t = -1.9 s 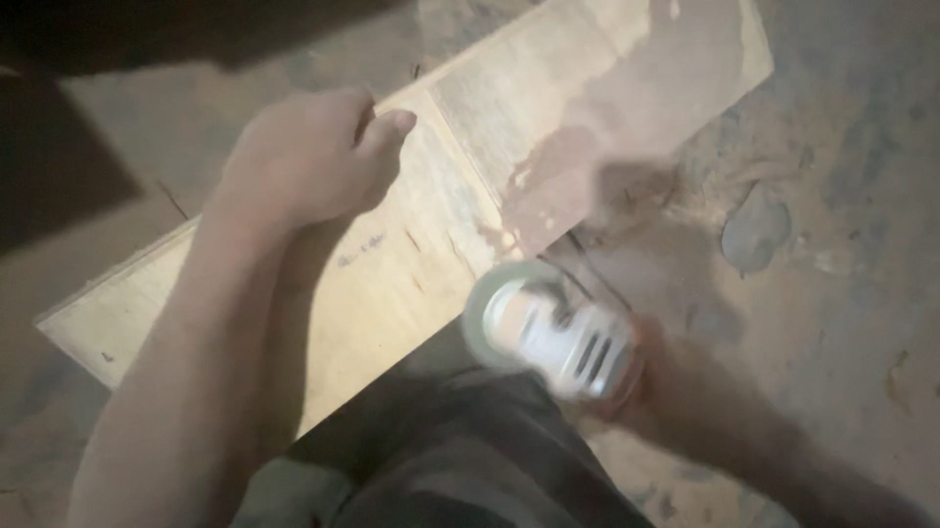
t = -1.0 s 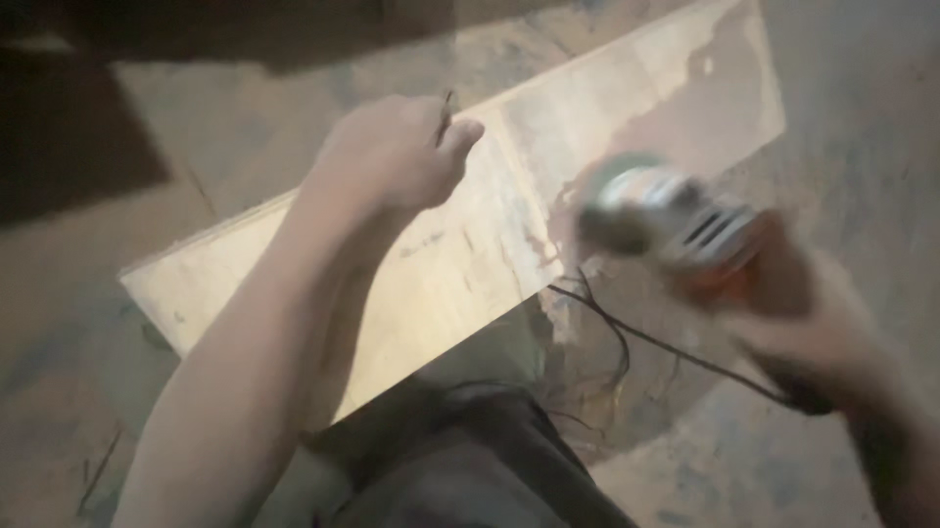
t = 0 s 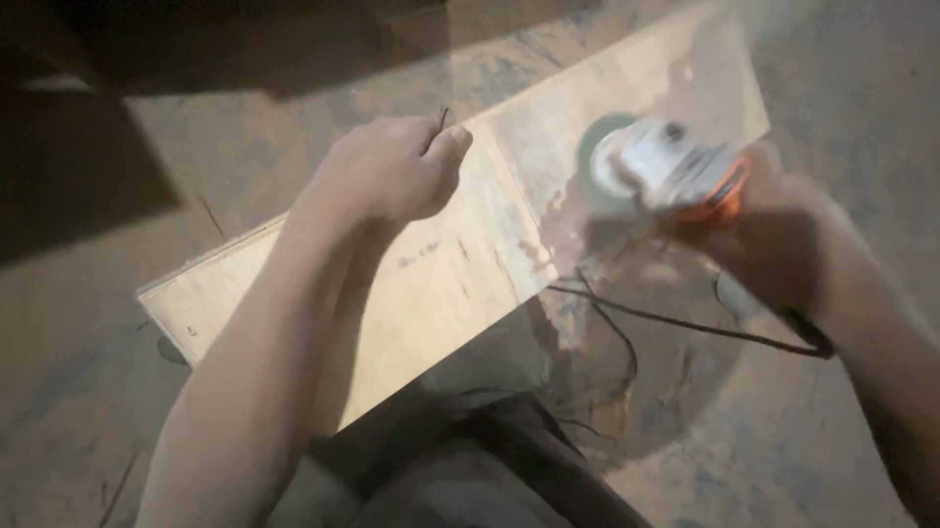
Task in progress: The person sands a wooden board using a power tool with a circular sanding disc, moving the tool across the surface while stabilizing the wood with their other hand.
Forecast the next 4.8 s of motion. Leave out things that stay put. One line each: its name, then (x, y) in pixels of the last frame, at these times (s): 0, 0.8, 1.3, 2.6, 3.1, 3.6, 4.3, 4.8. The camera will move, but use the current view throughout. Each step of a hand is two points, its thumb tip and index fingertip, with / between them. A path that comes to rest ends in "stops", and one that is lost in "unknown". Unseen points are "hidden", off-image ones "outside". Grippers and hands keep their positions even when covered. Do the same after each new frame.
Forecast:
orange and silver angle grinder with sanding disc: (698, 186) (648, 499) (633, 472) (655, 327) (559, 317) (430, 375) (488, 297) (740, 332)
left hand: (454, 136)/(435, 153) (458, 430)/(454, 340) (426, 480)/(438, 380) (264, 340)/(225, 273) (264, 342)/(226, 276) (253, 345)/(209, 274) (241, 335)/(198, 268) (502, 267)/(493, 184)
right hand: (668, 225)/(684, 183) outside/(650, 479) (626, 500)/(618, 444) (606, 369)/(613, 339) (549, 347)/(559, 326) (459, 412)/(479, 341) (544, 317)/(556, 298) (731, 319)/(726, 314)

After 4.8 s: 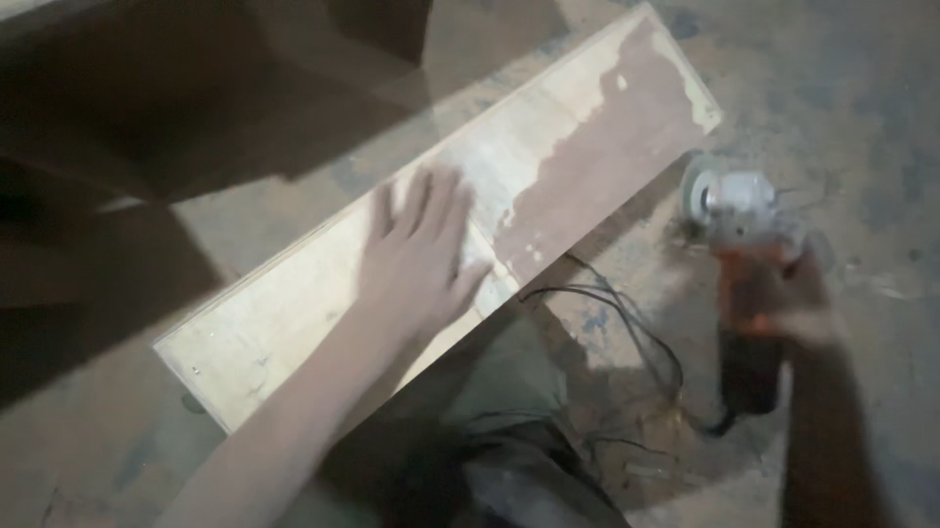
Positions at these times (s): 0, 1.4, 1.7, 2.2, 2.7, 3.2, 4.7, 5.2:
orange and silver angle grinder with sanding disc: (749, 267) (454, 288) (353, 404) (720, 252) (748, 403) outside (466, 378) (604, 292)
left hand: (483, 263)/(454, 186) (75, 429)/(164, 376) (93, 430)/(169, 379) (255, 409)/(186, 356) (553, 262)/(534, 181) (584, 299)/(575, 234) (326, 376)/(281, 345) (328, 375)/(286, 343)
right hand: (736, 256)/(731, 252) (447, 346)/(439, 332) (394, 401)/(384, 389) (706, 247)/(702, 252) (778, 396)/(742, 383) outside (478, 409)/(498, 350) (584, 318)/(600, 292)

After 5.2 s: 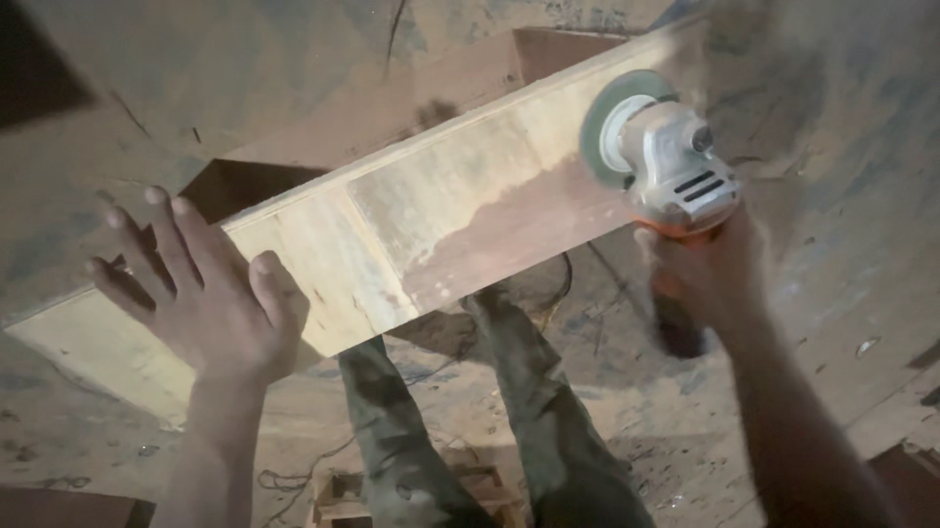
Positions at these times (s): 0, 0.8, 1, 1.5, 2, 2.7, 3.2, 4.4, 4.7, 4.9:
orange and silver angle grinder with sanding disc: (686, 198) (750, 178) (760, 300) (635, 410) (622, 357) (504, 329) (554, 342) (527, 318) (700, 206) (736, 215)
left hand: (255, 249)/(175, 197) (288, 253)/(225, 198) (447, 251)/(406, 187) (527, 258)/(509, 176) (306, 310)/(238, 253) (255, 240)/(198, 191) (258, 225)/(184, 179) (270, 233)/(197, 186) stops
right hand: (642, 229)/(677, 190) (715, 218)/(762, 197) (748, 289)/(738, 282) (629, 417)/(618, 390) (613, 377)/(608, 342) (531, 362)/(551, 313) (565, 379)/(606, 333) (533, 363)/(554, 289) (670, 265)/(764, 197) (694, 239)/(737, 205)

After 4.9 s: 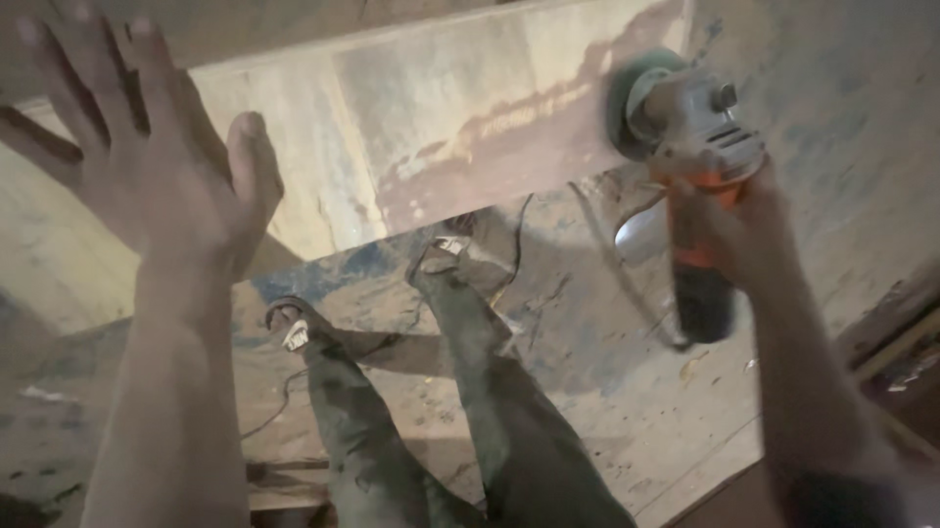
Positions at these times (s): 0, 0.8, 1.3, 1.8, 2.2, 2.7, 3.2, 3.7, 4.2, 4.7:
orange and silver angle grinder with sanding disc: (708, 169) (601, 181) (470, 247) (682, 158) (552, 192) (538, 256) (688, 174) (476, 254) (555, 240) (698, 153)
left hand: (239, 109)/(142, 22) (244, 100)/outside (247, 99)/outside (246, 96)/outside (243, 105)/(127, 9) (252, 92)/(149, 2) (256, 97)/(156, 7) (259, 86)/outside (254, 86)/outside (257, 85)/outside
right hand: (674, 185)/(704, 164) (576, 209)/(618, 148) (476, 303)/(528, 243) (646, 203)/(701, 153) (595, 233)/(623, 176) (521, 299)/(533, 265) (664, 212)/(760, 182) (472, 298)/(480, 259) (589, 276)/(536, 268) (667, 195)/(758, 152)

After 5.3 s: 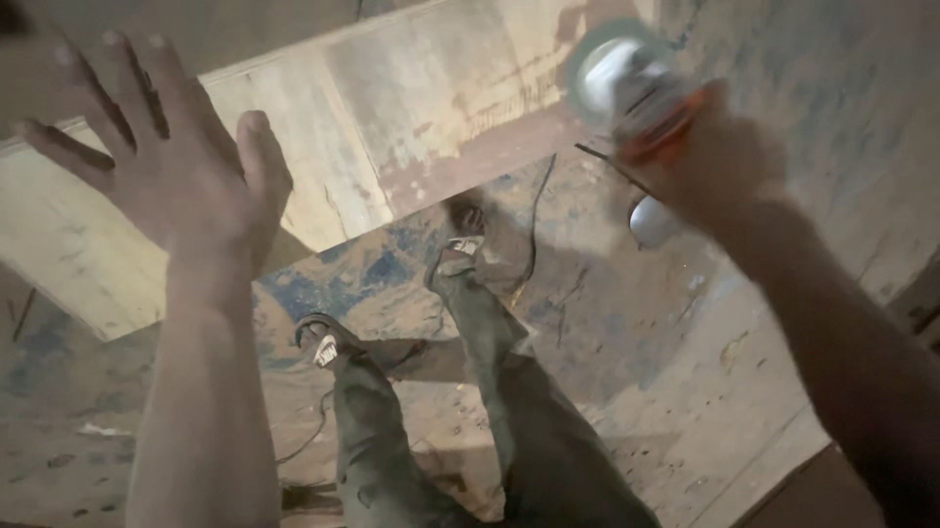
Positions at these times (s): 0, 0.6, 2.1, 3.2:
orange and silver angle grinder with sanding disc: (658, 111) (494, 237) (593, 174) (528, 225)
left hand: (248, 99)/(144, 17) (253, 98)/(157, 27) (230, 120)/(139, 45) (241, 114)/(152, 57)
right hand: (630, 164)/(676, 98) (522, 266)/(530, 217) (581, 213)/(566, 193) (561, 260)/(551, 222)

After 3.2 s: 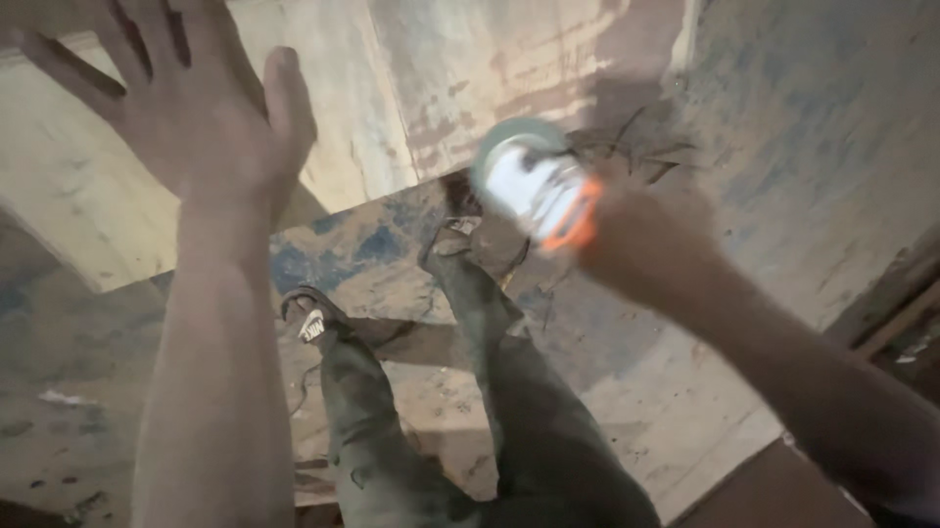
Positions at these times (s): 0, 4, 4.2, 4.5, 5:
orange and silver angle grinder with sanding disc: (555, 202) (623, 153) (575, 188) (582, 146) (578, 153)
right hand: (585, 243)/(579, 202) (595, 178)/(641, 146) (549, 222)/(564, 202) (559, 187)/(613, 126) (563, 197)/(606, 152)

